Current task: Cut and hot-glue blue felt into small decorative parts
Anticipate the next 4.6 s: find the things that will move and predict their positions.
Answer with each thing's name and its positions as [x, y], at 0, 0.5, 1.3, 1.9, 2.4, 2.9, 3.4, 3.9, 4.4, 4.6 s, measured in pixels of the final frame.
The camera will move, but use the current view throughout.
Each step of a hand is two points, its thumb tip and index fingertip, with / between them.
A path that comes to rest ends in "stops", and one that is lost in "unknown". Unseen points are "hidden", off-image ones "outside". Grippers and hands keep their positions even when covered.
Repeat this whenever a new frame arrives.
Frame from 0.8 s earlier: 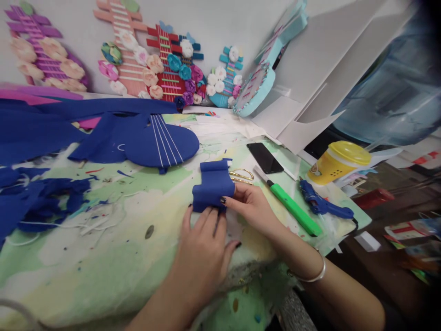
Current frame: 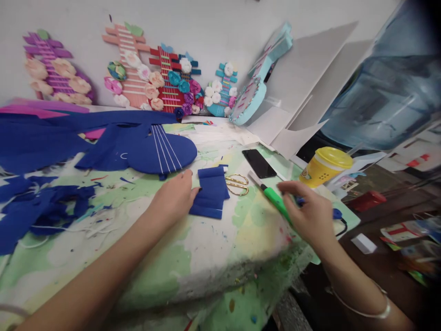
blue hot glue gun: [303, 201] [306, 200] [265, 193] [244, 195] [242, 196] [242, 197] [247, 198] [255, 201] [266, 201] [292, 203]
left hand: [198, 187]/[193, 179] [220, 238]/[220, 220] [235, 259]/[220, 223] [235, 263]/[221, 226] [235, 263]/[221, 226] [233, 263]/[219, 227] [233, 261]/[220, 226] [234, 260]/[220, 224] [234, 257]/[221, 223] [239, 256]/[222, 220]
right hand: [286, 196]/[280, 187] [318, 209]/[305, 199] [267, 207]/[265, 216] [248, 202]/[250, 217] [244, 204]/[247, 219] [244, 204]/[250, 220] [250, 206]/[257, 220] [257, 208]/[263, 224] [265, 211]/[269, 226] [287, 215]/[284, 212]

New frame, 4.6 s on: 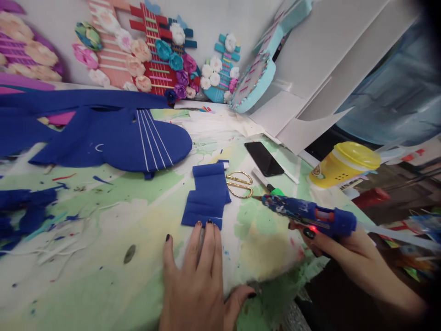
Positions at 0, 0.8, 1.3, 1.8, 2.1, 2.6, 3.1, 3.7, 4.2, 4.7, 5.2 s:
small blue felt strip: [207, 196] [207, 194] [205, 194] [202, 198] [202, 198] [204, 201] [204, 202] [203, 203] [206, 208] [206, 204] [208, 204]
blue hot glue gun: [311, 215] [316, 196] [323, 204] [323, 204] [323, 204] [323, 204] [323, 204] [323, 204] [323, 204] [323, 204] [317, 199]
left hand: [243, 279]/[223, 232] [246, 278]/[225, 228] [247, 279]/[221, 228] [248, 280]/[222, 229] [248, 279]/[223, 228] [246, 278]/[223, 231] [246, 281]/[223, 233] [186, 234]/[177, 221] [205, 235]/[189, 174] [202, 209]/[199, 172] [206, 215]/[200, 173]
right hand: [306, 231]/[299, 223] [327, 205]/[317, 193] [223, 204]/[229, 210] [210, 197]/[212, 194] [213, 195]/[212, 190] [212, 209]/[209, 204] [211, 216]/[206, 207] [208, 225]/[205, 214] [214, 228]/[208, 212] [324, 206]/[318, 195] [323, 209]/[324, 195]

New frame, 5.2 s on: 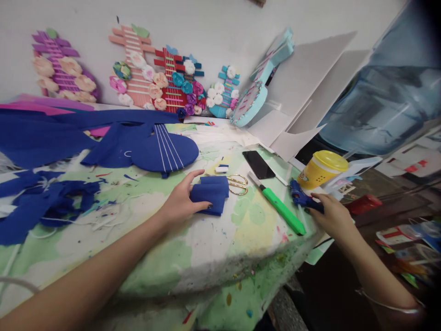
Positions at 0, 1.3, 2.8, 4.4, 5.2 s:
blue hot glue gun: [303, 198] [246, 232] hidden [231, 236] [238, 236]
left hand: [210, 202]/[206, 172] [208, 198]/[208, 179] [207, 198]/[210, 182] stops
right hand: [308, 206]/[310, 195] [244, 249]/[249, 263] unknown

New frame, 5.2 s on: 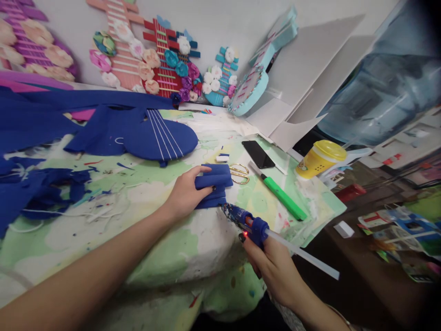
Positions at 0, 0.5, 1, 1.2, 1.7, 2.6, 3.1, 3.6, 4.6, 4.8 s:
blue hot glue gun: [247, 222] [268, 223] [303, 199] [302, 193] stops
left hand: [212, 187]/[213, 171] [212, 190]/[213, 171] [212, 206]/[213, 166] [210, 204]/[212, 167] [213, 197]/[210, 167] [217, 188]/[210, 167] [217, 186]/[212, 166] [218, 191]/[218, 183] [217, 194]/[214, 188] [220, 196]/[216, 192]
right hand: [245, 237]/[248, 250] [272, 236]/[268, 225] [312, 209]/[309, 201] [313, 203]/[307, 194] [255, 207]/[250, 201] [225, 193]/[231, 182] [229, 191]/[236, 180] [234, 190]/[241, 186] [231, 192]/[240, 197] [230, 193]/[242, 194]

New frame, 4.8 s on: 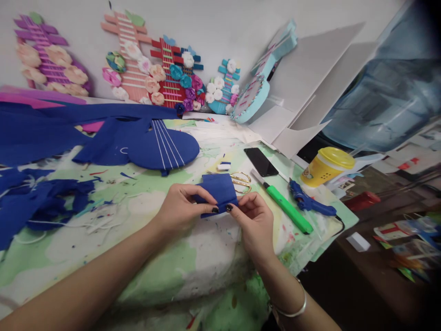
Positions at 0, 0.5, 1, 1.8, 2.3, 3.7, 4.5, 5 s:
small blue felt strip: [218, 193] [221, 194] [217, 193] [218, 194] [210, 188] [203, 181] [198, 201] [203, 204]
gold scissors: [240, 182] [240, 182] [240, 182] [240, 182] [240, 182] [237, 182] [236, 265] [238, 260]
left hand: [219, 208]/[215, 203] [222, 207]/[218, 202] [225, 213]/[223, 182] [224, 206]/[218, 178] [211, 186]/[197, 165] [190, 166]/[174, 154] [178, 202]/[169, 198] [191, 216]/[182, 204]
right hand: [230, 205]/[242, 206] [234, 204]/[245, 202] [229, 205]/[240, 200] [228, 206]/[240, 203] [218, 190]/[232, 190] [243, 190]/[245, 185] [222, 286]/[225, 271] [218, 270]/[220, 259]

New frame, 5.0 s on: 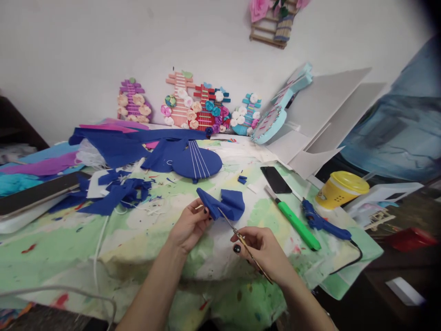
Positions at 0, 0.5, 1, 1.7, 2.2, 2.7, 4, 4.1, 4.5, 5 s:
left hand: [214, 211]/[209, 203] [212, 209]/[207, 200] [215, 211]/[209, 202] [216, 213]/[212, 202] [217, 213]/[212, 203] [217, 213]/[213, 203] [221, 217]/[218, 206] [222, 216]/[218, 203] [221, 217]/[223, 201] [224, 218]/[226, 199]
right hand: [229, 248]/[232, 246] [229, 255]/[231, 249] [228, 249]/[225, 243] [226, 250]/[231, 255] [226, 247]/[228, 259] [225, 250]/[221, 246] [231, 254]/[226, 257] [229, 252]/[223, 253] [227, 253]/[218, 242] [228, 248]/[220, 241]

